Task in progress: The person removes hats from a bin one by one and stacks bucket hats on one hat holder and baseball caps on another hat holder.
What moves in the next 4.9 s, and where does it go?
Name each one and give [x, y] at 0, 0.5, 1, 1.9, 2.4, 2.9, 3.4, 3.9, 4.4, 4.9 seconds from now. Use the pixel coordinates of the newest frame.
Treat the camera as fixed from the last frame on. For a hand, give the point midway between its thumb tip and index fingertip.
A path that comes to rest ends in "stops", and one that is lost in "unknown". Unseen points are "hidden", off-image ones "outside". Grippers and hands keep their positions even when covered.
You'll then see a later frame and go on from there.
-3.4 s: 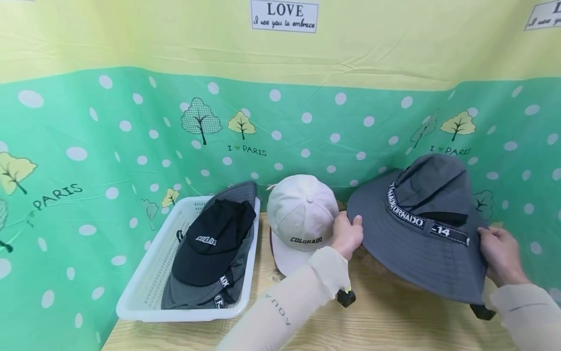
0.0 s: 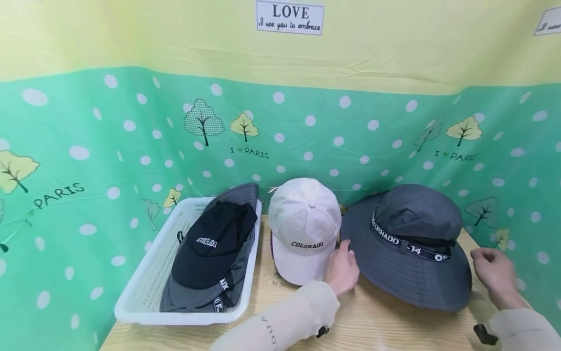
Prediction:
left hand: [349, 247] [345, 248] [320, 248] [264, 230] [235, 219] [214, 215] [202, 214] [198, 217] [195, 218] [191, 220]

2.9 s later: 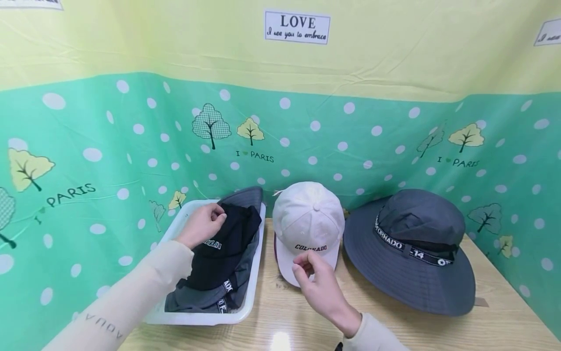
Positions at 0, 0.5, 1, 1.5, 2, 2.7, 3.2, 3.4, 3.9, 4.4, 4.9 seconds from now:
black Colorado baseball cap: [220, 248] [220, 248] [220, 248] [217, 244] [216, 245] [216, 243] [211, 239] [210, 237] [211, 232] [219, 229] [231, 235]
left hand: [219, 216] [208, 215] [204, 218] [200, 219] [197, 221] [194, 210] [194, 205] [191, 203] [191, 197] [191, 190] [199, 199]
right hand: [291, 268] [266, 279] [251, 287] [244, 292] [244, 293] [244, 293] [244, 294] [244, 293] [245, 291] [252, 278] [256, 264]

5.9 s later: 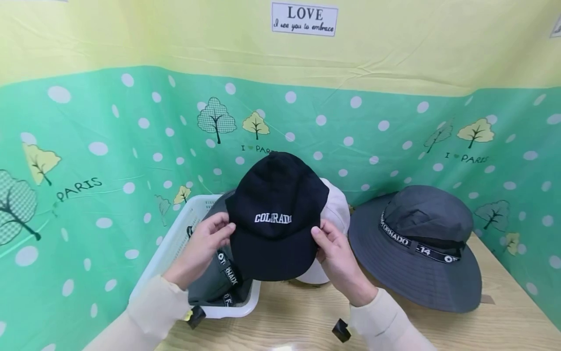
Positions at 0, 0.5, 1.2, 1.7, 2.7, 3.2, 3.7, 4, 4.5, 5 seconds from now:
black Colorado baseball cap: [275, 215] [299, 220] [311, 212] [317, 178] [319, 196] [318, 216] [314, 229] stops
left hand: [230, 226] [258, 231] [272, 208] [280, 173] [285, 195] [283, 219] [279, 239] [277, 239] [278, 240] [277, 244]
right hand: [309, 232] [335, 234] [347, 227] [350, 186] [347, 208] [346, 231] [341, 245] [337, 247] [337, 249] [339, 261]

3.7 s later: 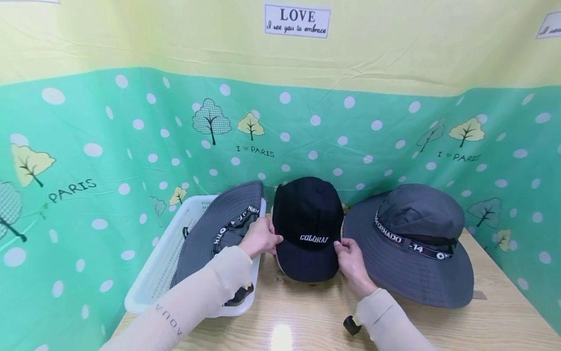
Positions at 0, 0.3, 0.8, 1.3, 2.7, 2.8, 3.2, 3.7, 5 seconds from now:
left hand: [274, 239] [273, 239] [273, 240] [273, 244] [228, 238] [224, 236] [211, 228] [202, 221] [198, 220]
right hand: [336, 244] [332, 246] [332, 248] [334, 260] [294, 269] [289, 269] [272, 270] [257, 275] [248, 285]

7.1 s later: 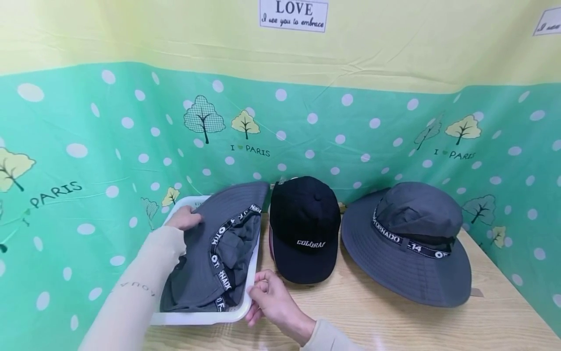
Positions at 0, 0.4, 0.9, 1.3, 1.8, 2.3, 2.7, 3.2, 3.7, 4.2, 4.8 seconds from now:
gray wide-brim bucket hat with lettered band: [217, 247] [215, 237] [217, 234] [220, 231] [227, 219] [240, 226] [246, 233] [249, 238] [232, 245] [222, 232] [218, 230]
left hand: [193, 220] [188, 204] [187, 207] [198, 208] [199, 203] [222, 236] [241, 248] [242, 238] [214, 212] [171, 187] [145, 176]
right hand: [245, 289] [244, 288] [244, 290] [244, 291] [247, 286] [254, 236] [254, 227] [254, 242] [261, 250] [274, 265] [287, 272]

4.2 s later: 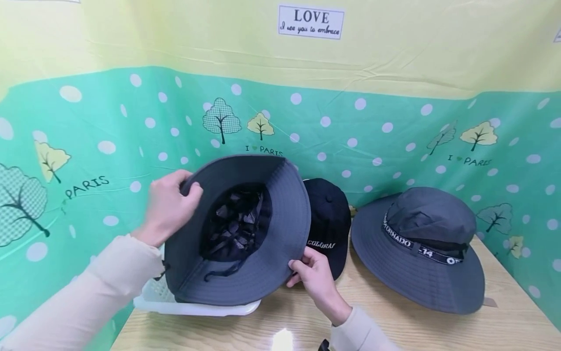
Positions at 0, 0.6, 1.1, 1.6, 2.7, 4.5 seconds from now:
gray wide-brim bucket hat with lettered band: [237, 227] [233, 226] [234, 229] [232, 212] [225, 202] [206, 222]
left hand: [192, 183] [168, 173] [169, 183] [156, 169] [140, 189] [129, 223]
right hand: [285, 261] [297, 269] [301, 270] [297, 251] [295, 237] [281, 216]

